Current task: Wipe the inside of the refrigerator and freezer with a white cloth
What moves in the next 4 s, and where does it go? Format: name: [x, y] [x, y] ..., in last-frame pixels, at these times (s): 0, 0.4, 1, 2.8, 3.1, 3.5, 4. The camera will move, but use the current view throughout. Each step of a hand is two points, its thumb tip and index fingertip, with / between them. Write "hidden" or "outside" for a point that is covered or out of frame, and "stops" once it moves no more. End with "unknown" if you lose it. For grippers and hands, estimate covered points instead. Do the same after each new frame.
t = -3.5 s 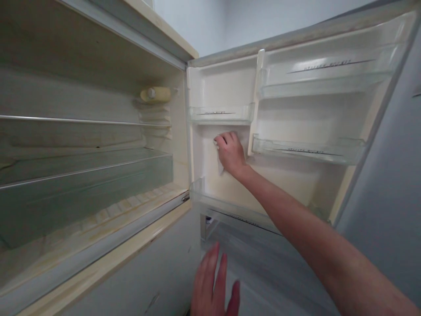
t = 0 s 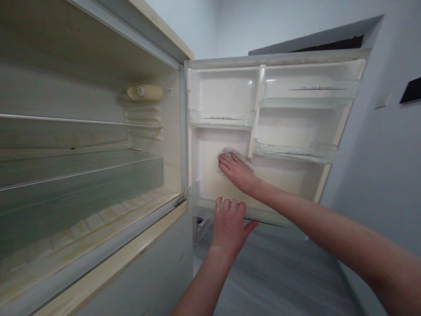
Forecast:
white cloth: [233, 158] [233, 152] [241, 188] hidden [287, 178] [290, 186] [281, 206]
refrigerator door with clear shelves: [261, 145] [259, 145] [254, 142] [250, 141] [249, 140] [250, 140] [255, 141]
right hand: [224, 170]/[217, 166] [231, 166]/[223, 157] [244, 199]/[238, 202] unknown

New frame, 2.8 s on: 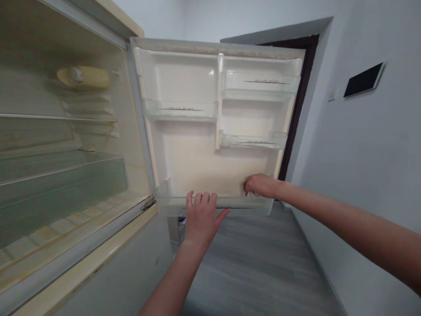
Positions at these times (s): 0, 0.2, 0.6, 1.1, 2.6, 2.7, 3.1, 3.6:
white cloth: hidden [255, 168] [258, 175] [250, 194] [252, 205] [254, 204] [319, 171] [316, 53]

